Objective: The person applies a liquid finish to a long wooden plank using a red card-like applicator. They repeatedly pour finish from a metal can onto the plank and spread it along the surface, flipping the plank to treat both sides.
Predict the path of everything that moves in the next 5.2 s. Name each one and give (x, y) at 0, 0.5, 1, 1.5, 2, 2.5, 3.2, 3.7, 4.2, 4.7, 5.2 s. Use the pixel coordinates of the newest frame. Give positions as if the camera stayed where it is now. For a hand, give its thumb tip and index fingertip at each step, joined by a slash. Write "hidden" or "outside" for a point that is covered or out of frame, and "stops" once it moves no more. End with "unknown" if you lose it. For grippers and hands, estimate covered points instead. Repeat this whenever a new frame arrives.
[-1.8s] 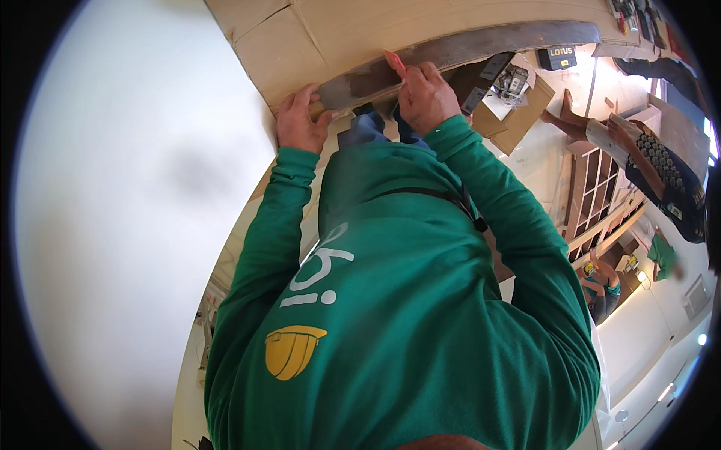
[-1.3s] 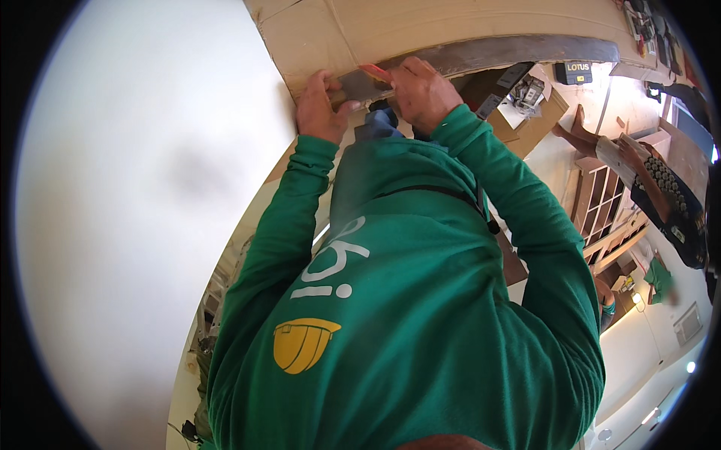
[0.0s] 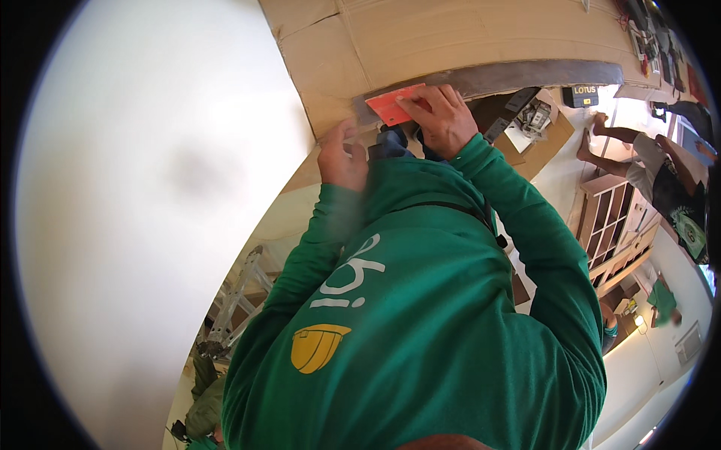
red plastic spreader card: (395, 105) (408, 102) (423, 92) (412, 120) (475, 91) (408, 101) (500, 132) (497, 136) (491, 135) (434, 132) (505, 118)
long brown laminate strip: (490, 78) (490, 78) (490, 78) (490, 78) (490, 78) (490, 78) (491, 82) (497, 83) (505, 83) (512, 82) (533, 58)
left hand: (358, 145)/(349, 121) (359, 134)/(350, 110) (369, 129)/(353, 95) (362, 124)/(355, 95) (368, 126)/(354, 97) (367, 126)/(354, 98) (369, 128)/(354, 100) (363, 126)/(348, 99) (367, 123)/(348, 95) (366, 118)/(349, 89) (366, 83)/(347, 48)
right hand: (424, 117)/(404, 101) (438, 113)/(421, 100) (438, 105)/(437, 101) (441, 134)/(424, 116) (479, 98)/(486, 101) (421, 114)/(427, 113) (516, 131)/(503, 125) (509, 138)/(500, 131) (508, 138)/(494, 125) (453, 131)/(439, 118) (516, 134)/(513, 120)

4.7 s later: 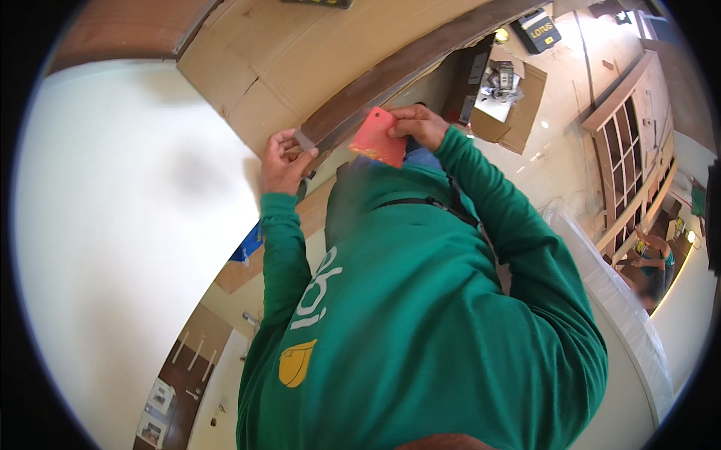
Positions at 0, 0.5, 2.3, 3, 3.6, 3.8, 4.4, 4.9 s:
red plastic spreader card: (379, 138) (436, 94) (534, 18) (548, 17) outside outside outside outside
long brown laminate strip: (411, 58) (394, 27) hidden outside (382, 8) outside outside (381, 9)
left hand: (314, 152)/(294, 134) (285, 127)/(263, 106) unknown
right hand: (394, 130)/(379, 124) (454, 103)/(445, 91) (552, 35)/(540, 18) (553, 26)/(544, 23) (539, 6)/(522, 2) (551, 2)/(540, 0) outside outside

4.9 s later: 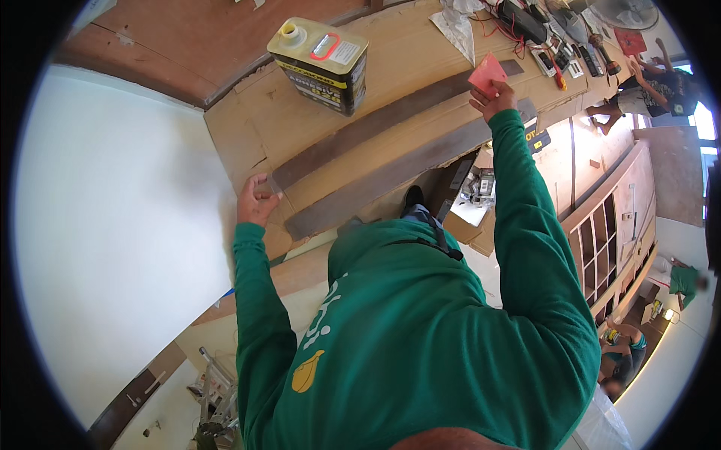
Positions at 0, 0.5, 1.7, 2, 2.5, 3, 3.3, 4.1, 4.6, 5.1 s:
red plastic spreader card: (487, 75) (500, 74) outside (429, 24) (555, 107) (529, 139) (536, 121) (521, 118) (536, 110) (532, 109)
long brown laminate strip: (385, 117) (377, 105) (317, 21) (333, 37) (335, 35) (344, 31) stops
left hand: (278, 196)/(264, 176) (251, 193)/(230, 158) (205, 104)/(195, 91) (225, 121)/(217, 111) (216, 132)/(208, 131) (386, 177)/(372, 146) (403, 176)/(391, 144) (403, 178)/(393, 154) stops
right hand: (494, 81)/(486, 80) (505, 81)/(495, 80) outside (437, 30)/(430, 30) (562, 118)/(556, 110) (536, 148)/(538, 146) (542, 129)/(542, 125) (527, 127)/(528, 127) (543, 119)/(543, 117) (541, 119)/(541, 113)

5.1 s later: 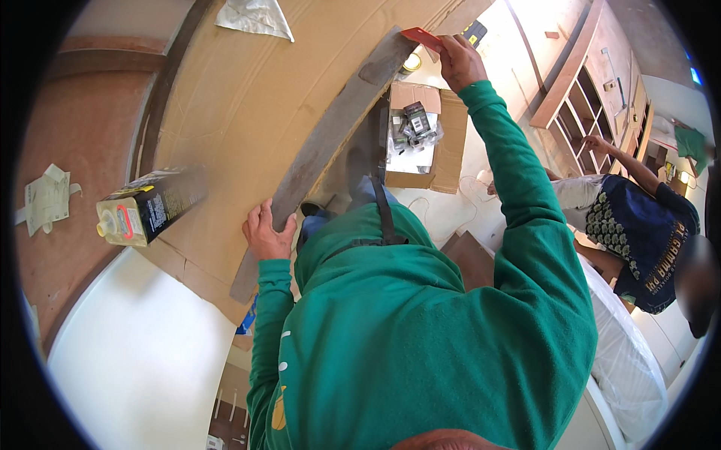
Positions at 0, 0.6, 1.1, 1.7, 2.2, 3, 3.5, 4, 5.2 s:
red plastic spreader card: (422, 39) (425, 45) (406, 36) (415, 34) (417, 32) (419, 36) (394, 70) (399, 44) (371, 74)
right hand: (441, 48)/(438, 39) (440, 58)/(439, 54) (420, 54)/(419, 48) (435, 36)/(426, 27) (442, 36)/(430, 27) (434, 47)/(433, 43) (418, 79)/(412, 73) (425, 56)/(411, 44) (397, 90)/(385, 78)

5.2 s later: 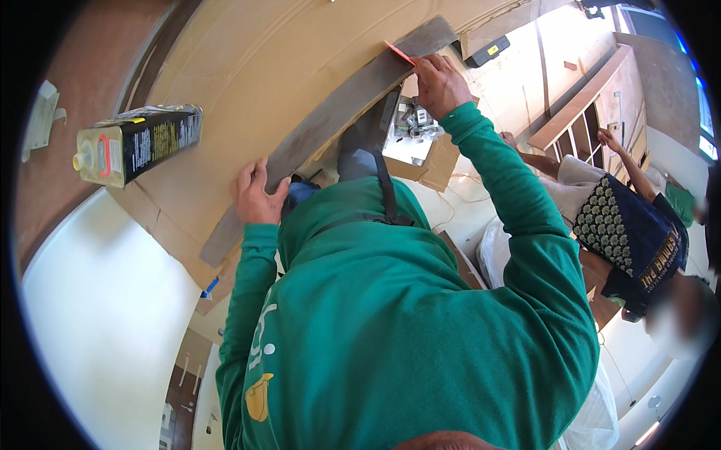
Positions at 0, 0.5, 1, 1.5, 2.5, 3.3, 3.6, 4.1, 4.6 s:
red plastic spreader card: (400, 54) (372, 82) (407, 52) (437, 30) (460, 38) (403, 52) (405, 54) (298, 143) (193, 218)
left hand: (284, 181)/(264, 159) (284, 180)/(265, 159) (285, 180)/(265, 159) (284, 180)/(264, 158) (286, 179)/(266, 157) (285, 179)/(264, 158) (286, 180)/(266, 159) (290, 174)/(263, 153) (207, 248)/(211, 237)
right hand: (421, 76)/(413, 61) (408, 88)/(388, 75) (438, 55)/(416, 44) (450, 53)/(442, 41) (469, 58)/(466, 47) (410, 73)/(413, 66) (418, 80)/(416, 68) (314, 155)/(309, 147) (210, 230)/(209, 206)

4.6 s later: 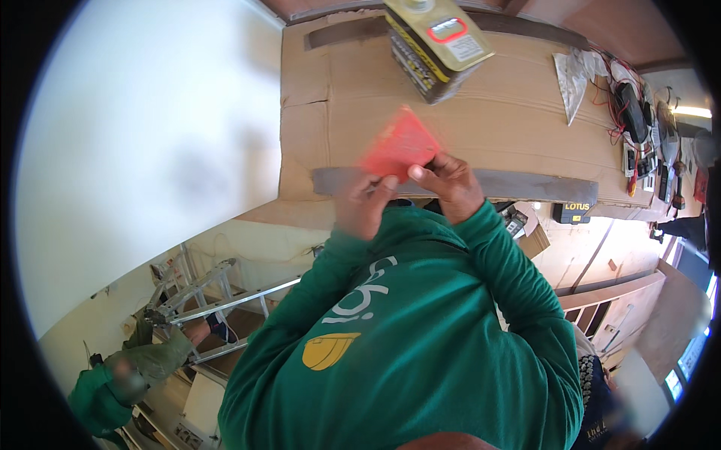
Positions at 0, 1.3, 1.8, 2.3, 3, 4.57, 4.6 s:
red plastic spreader card: (401, 146) (312, 80) (321, 81) (322, 82) (310, 58) (408, 32) (408, 32)
long gray-brown laminate strip with white face: (484, 183) (484, 183) (484, 183) (484, 183) (484, 183) (522, 138) (523, 138)
black and yellow metal adhesive can: (435, 47) (559, 264) (551, 262) (549, 263) (544, 262) (539, 280) (538, 280)
left hand: (387, 178)/(390, 173) (315, 101)/(317, 98) (317, 101)/(318, 100) (320, 102)/(323, 104) (319, 74)/(314, 83) (391, 145)/(383, 143) (392, 144)/(383, 142)
right hand: (418, 171)/(417, 153) (541, 279)/(577, 284) (538, 278)/(569, 283) (545, 277)/(572, 279) (539, 279)/(564, 281) (529, 292)/(544, 304) (529, 292)/(543, 304)

